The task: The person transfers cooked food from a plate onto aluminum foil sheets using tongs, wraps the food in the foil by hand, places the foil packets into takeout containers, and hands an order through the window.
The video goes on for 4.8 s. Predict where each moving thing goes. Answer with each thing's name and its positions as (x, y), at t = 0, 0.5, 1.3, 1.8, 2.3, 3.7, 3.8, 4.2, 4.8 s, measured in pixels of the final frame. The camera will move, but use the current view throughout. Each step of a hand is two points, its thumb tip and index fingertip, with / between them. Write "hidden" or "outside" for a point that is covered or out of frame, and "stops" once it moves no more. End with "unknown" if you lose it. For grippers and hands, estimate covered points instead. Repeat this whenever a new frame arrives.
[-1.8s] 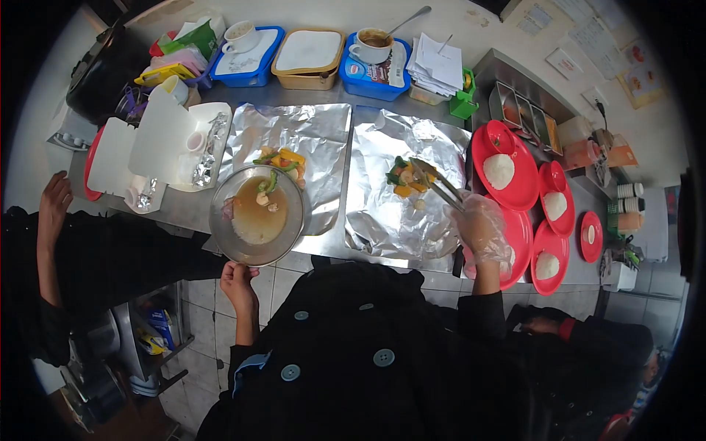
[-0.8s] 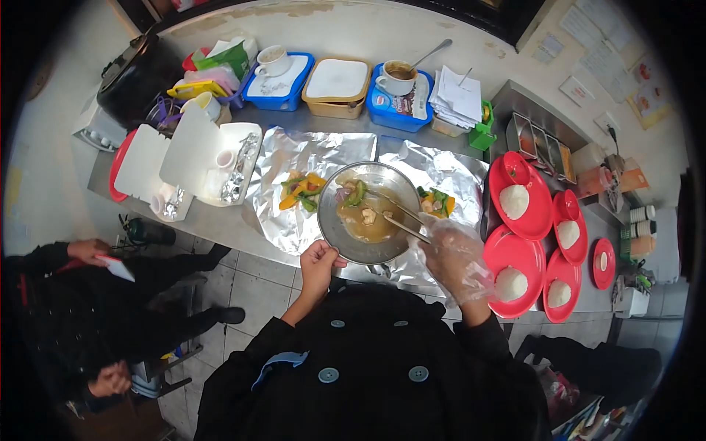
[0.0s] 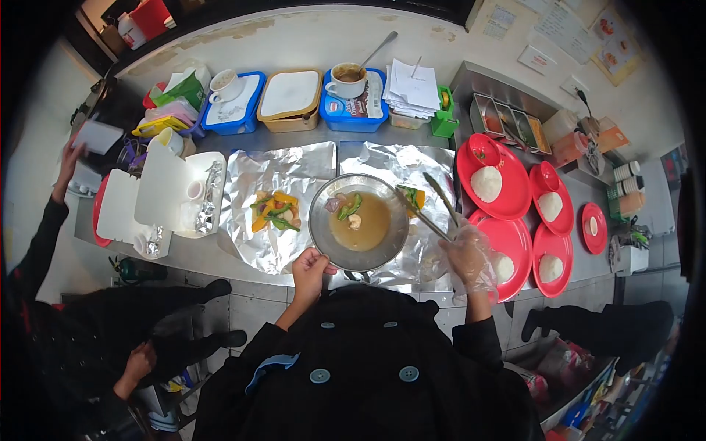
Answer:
round metal plate: (359, 223) (350, 228) (352, 232) (309, 233) (276, 236) (275, 262) (273, 263) (273, 261) (288, 251)
metal tongs: (435, 211) (399, 210) (405, 203) (439, 208) (340, 231) (292, 210) (295, 205) (280, 251) (310, 230)
left hand: (325, 255)/(324, 259) (317, 264)/(316, 268) (318, 266)/(317, 270) (282, 274)/(282, 279) (261, 280)/(264, 284) (261, 303)/(264, 308) (261, 304)/(263, 309) (261, 303)/(263, 308) (268, 292)/(269, 296)
right hand: (444, 246)/(458, 220) (420, 236)/(423, 214) (430, 228)/(431, 207) (455, 230)/(459, 208) (368, 248)/(369, 220) (318, 222)/(311, 195) (321, 217)/(316, 190) (311, 258)/(300, 229) (345, 241)/(337, 210)

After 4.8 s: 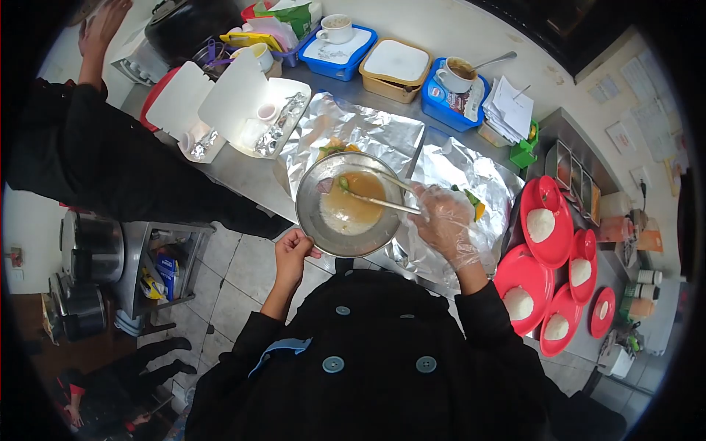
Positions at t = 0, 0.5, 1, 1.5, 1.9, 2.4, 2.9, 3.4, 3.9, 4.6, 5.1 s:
round metal plate: (349, 205) (330, 206) (357, 212) (442, 223) (439, 219) (436, 220) (431, 222) (381, 208) (321, 195) (303, 195) (265, 180)
metal tongs: (384, 193) (376, 166) (407, 207) (463, 230) (492, 237) (492, 229) (497, 227) (465, 223) (368, 177) (387, 164) (384, 178)
left hand: (310, 237)/(310, 241) (297, 242)/(297, 247) (315, 243)/(314, 247) (401, 228)/(399, 231) (398, 224)/(397, 227) (394, 222)/(393, 225) (388, 228)/(386, 232) (339, 233)/(339, 238) (288, 228)/(288, 234) (271, 233)/(273, 239) (235, 222)/(238, 223)
right hand: (412, 218)/(417, 185) (399, 192)/(405, 161) (425, 235)/(438, 202) (467, 258)/(488, 233) (493, 267)/(511, 250) (495, 258)/(513, 239) (496, 259)/(514, 239) (469, 245)/(484, 221) (391, 204)/(398, 171) (404, 194)/(414, 167) (403, 202)/(410, 184)

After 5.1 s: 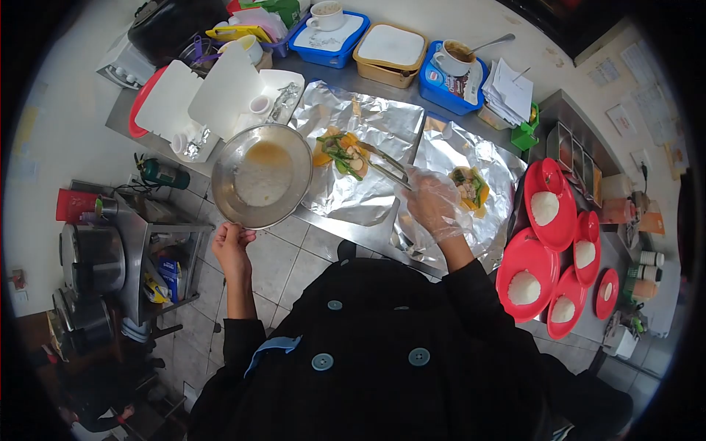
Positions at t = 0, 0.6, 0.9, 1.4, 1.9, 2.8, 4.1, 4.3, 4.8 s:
round metal plate: (263, 176) (265, 174) (265, 167) (267, 140) (273, 136) (275, 141) (297, 133) (311, 133) (447, 215)
metal tongs: (386, 166) (383, 162) (370, 161) (389, 199) (378, 179) (400, 158) (408, 186) (410, 188) (491, 339)
left hand: (235, 222)/(237, 223) (236, 218)/(239, 219) (235, 208)/(237, 210) (239, 177)/(242, 179) (242, 171)/(244, 172) (243, 177)/(244, 179) (263, 167)/(264, 169) (271, 162)/(271, 167) (403, 195)/(401, 197)
right hand: (407, 191)/(413, 172) (401, 184)/(406, 162) (397, 181)/(396, 161) (410, 224)/(420, 207) (404, 201)/(404, 182) (427, 179)/(424, 159) (433, 214)/(437, 201) (428, 219)/(436, 196) (455, 355)/(470, 362)

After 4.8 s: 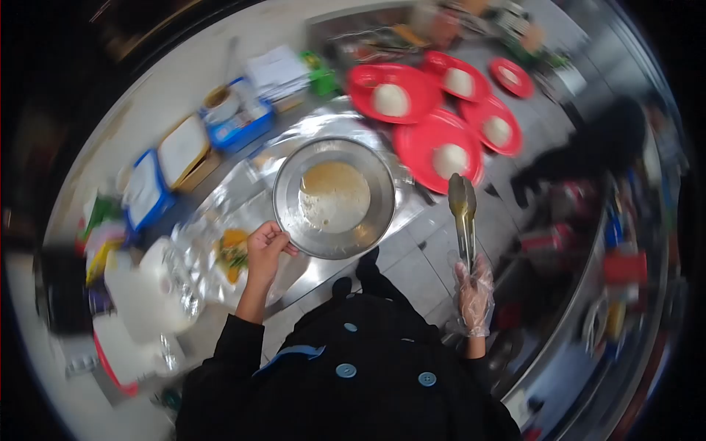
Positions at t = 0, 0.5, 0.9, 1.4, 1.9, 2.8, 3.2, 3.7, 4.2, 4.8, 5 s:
round metal plate: (334, 198) (500, 305) (556, 378) (556, 378) (556, 378) hidden hidden hidden hidden hidden hidden
metal tongs: (464, 224) (529, 374) outside hidden hidden hidden hidden hidden hidden hidden hidden
left hand: (285, 233)/(285, 236) (495, 303)/(493, 305) (543, 371)/(537, 373) (429, 303)/(431, 298) (526, 360)/(506, 350) (308, 306)/(304, 310) (260, 337)/(262, 339) (284, 337)/(282, 341) (329, 316)/(325, 321) (327, 313)/(329, 315) (321, 310)/(322, 313)
right hand: (456, 266)/(474, 253) (506, 390)/(520, 395) outside outside (554, 348)/(571, 334) (221, 126)/(218, 129) (82, 234)/(79, 231) outside (416, 37)/(414, 38) (401, 22)/(398, 22) (355, 81)/(348, 82)

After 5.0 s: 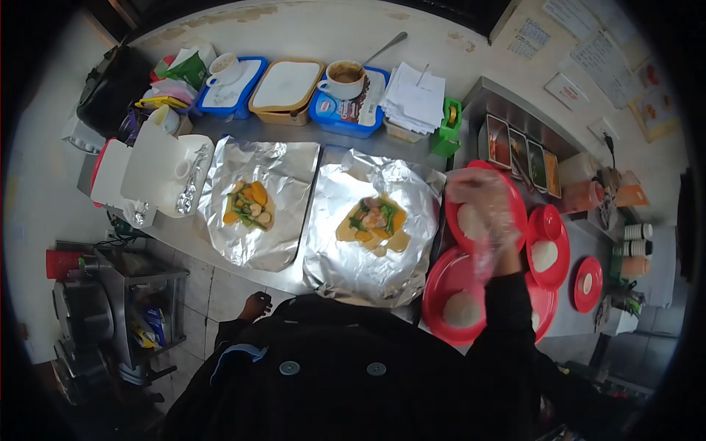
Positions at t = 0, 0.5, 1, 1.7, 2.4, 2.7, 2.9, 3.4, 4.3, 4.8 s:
aluminum foil sheet: (373, 226) (373, 226) (373, 226) (373, 226) (368, 232) (371, 220) (365, 225) (361, 238) (361, 252) (353, 244)
left hand: (269, 298)/(270, 300) (242, 315)/(243, 315) (228, 320)/(229, 319) (307, 304)/(317, 289) (321, 294)/(331, 278) (319, 286)/(328, 262) (298, 267)/(304, 265) (329, 179)/(343, 155) (314, 196)/(318, 187) (298, 205)/(304, 185)
right hand: (458, 188)/(453, 182) (361, 198)/(360, 192) (225, 187)/(224, 182) (227, 202)/(228, 197) (409, 296)/(410, 287) (425, 279)/(429, 275) (420, 297)/(423, 289) (423, 206)/(418, 195) (426, 234)/(431, 223) (413, 217)/(421, 204)

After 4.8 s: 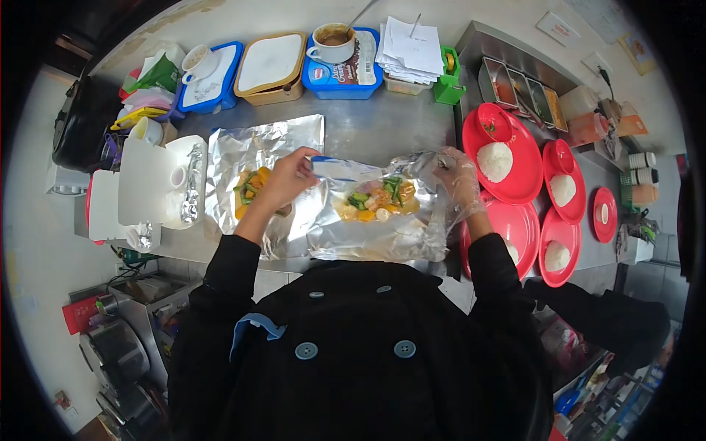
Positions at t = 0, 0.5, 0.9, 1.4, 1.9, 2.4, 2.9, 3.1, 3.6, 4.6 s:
aluminum foil sheet: (378, 209) (363, 194) (364, 198) (367, 210) (364, 213) (363, 186) (355, 187) (354, 187) (366, 186) (367, 190)
left hand: (316, 181)/(318, 157) (300, 171)/(293, 161) (300, 172)/(299, 155) (304, 205)/(313, 193) (308, 251)/(321, 234) (312, 204)/(299, 197) (312, 204)/(307, 181) (321, 194)/(308, 181) (337, 183)/(324, 166) (346, 209)/(331, 199)
right hand: (436, 170)/(442, 155) (419, 142)/(422, 134) (419, 176)/(426, 167) (425, 184)/(418, 170) (425, 224)/(410, 208) (415, 181)/(429, 177) (399, 177)/(408, 171) (396, 179)/(403, 168) (376, 208)/(386, 185) (397, 186)/(406, 179)

